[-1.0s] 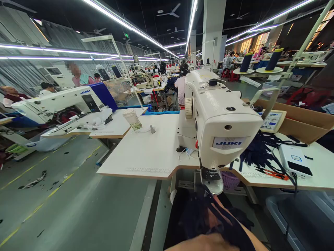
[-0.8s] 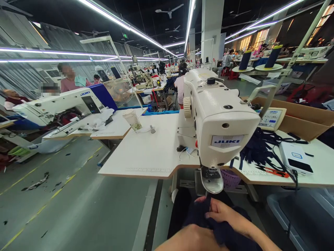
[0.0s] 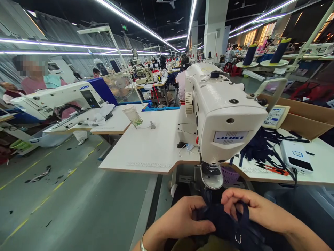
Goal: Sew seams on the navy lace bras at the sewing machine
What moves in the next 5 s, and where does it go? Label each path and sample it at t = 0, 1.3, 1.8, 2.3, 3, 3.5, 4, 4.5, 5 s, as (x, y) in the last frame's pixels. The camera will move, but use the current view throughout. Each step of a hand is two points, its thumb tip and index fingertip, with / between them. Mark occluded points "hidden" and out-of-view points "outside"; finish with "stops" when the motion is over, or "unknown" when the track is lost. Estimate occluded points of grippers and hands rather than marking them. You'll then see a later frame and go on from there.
navy lace bra: (224, 224) hidden hidden (204, 204) (222, 197) (221, 195) (222, 192) stops
left hand: (216, 231)/(202, 222) (219, 235)/(210, 231) unknown

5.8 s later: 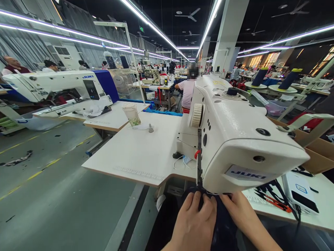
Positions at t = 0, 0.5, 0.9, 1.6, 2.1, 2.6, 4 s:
navy lace bra: (222, 224) (222, 222) (221, 218) (218, 217) (222, 222) (223, 227) (225, 232)
left hand: (215, 215)/(215, 197) (214, 214)/(214, 197) (214, 211)/(214, 198) (211, 209)/(211, 196) (215, 215)/(215, 199) (220, 236)/(218, 210) (213, 235)/(221, 222)
right hand: (218, 189)/(215, 187) (219, 189)/(216, 186) (218, 189)/(218, 193) (215, 189)/(214, 188) (219, 189)/(218, 188) (225, 198)/(225, 196) (235, 176)/(232, 175)

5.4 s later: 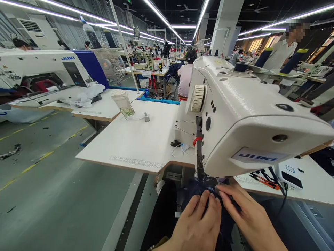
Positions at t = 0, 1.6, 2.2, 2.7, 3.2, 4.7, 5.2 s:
navy lace bra: (211, 206) (216, 200) (211, 203) (210, 203) (211, 203) hidden (166, 209)
right hand: (223, 196)/(217, 188) (222, 192)/(212, 186) (225, 192)/(218, 185) (223, 193)/(215, 186) (226, 193)/(214, 187) (237, 166)/(234, 161) unknown

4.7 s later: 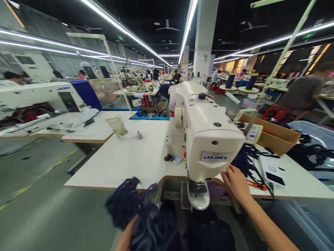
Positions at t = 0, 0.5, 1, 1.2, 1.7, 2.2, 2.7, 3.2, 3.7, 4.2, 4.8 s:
navy lace bra: hidden (160, 224) (178, 229) (184, 228) (192, 224) (191, 225) (193, 226) (194, 232) (191, 229) (195, 238) (194, 235)
black thread snips: hidden hidden hidden (226, 230) (215, 231) (214, 230) (216, 237) (244, 213) outside (245, 229) (222, 244)

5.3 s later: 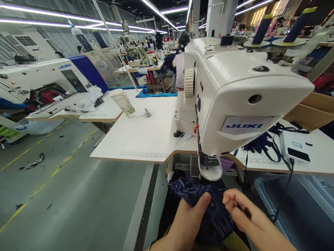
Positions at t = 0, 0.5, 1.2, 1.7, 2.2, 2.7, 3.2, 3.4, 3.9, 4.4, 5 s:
navy lace bra: (205, 204) (205, 204) (204, 202) (204, 199) (203, 196) (183, 196) (174, 196) (168, 201) stops
navy lace bra: (232, 205) (232, 205) (232, 205) (232, 205) (232, 205) (232, 205) (216, 201) (217, 202) (225, 218) (225, 223) (192, 198)
black thread snips: (244, 211) (227, 206) (231, 199) (230, 204) (230, 202) (236, 183) (239, 189) (240, 192) (244, 202) (242, 204) (226, 219)
left hand: (208, 192)/(208, 189) (209, 192)/(206, 182) (211, 195)/(206, 182) (209, 195)/(208, 188) (208, 195)/(207, 187) unknown
right hand: (229, 208)/(227, 213) (223, 209)/(218, 200) (228, 204)/(221, 199) (217, 199)/(221, 209) (216, 197)/(220, 205) (227, 181)/(227, 182) (220, 196)/(219, 191) (220, 195)/(220, 194) (230, 203)/(227, 202) (227, 207)/(224, 204) (219, 219)/(211, 210)

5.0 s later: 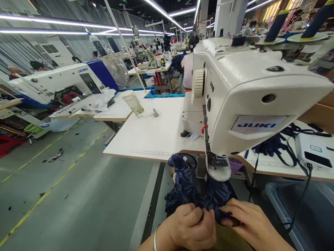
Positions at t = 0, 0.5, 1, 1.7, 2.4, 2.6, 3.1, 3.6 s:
navy lace bra: (201, 195) (199, 200) (210, 196) (229, 229) (232, 235) (230, 229) (227, 227) (225, 227)
black thread snips: (234, 222) (234, 225) (219, 216) (242, 207) (250, 217) (243, 213) (237, 209) (234, 206)
left hand: (209, 221)/(213, 225) (211, 233)/(217, 236) (213, 202)/(216, 201) (233, 224)/(227, 216) (237, 234)/(236, 230) (230, 222)/(227, 218) (229, 223)/(223, 219) (220, 213)/(219, 221)
right hand: (227, 221)/(218, 211) (223, 216)/(217, 214) (222, 209)/(214, 197) (237, 213)/(230, 204) (236, 227)/(231, 218) (230, 215)/(234, 217) (225, 207)/(213, 190) (225, 207)/(215, 193)

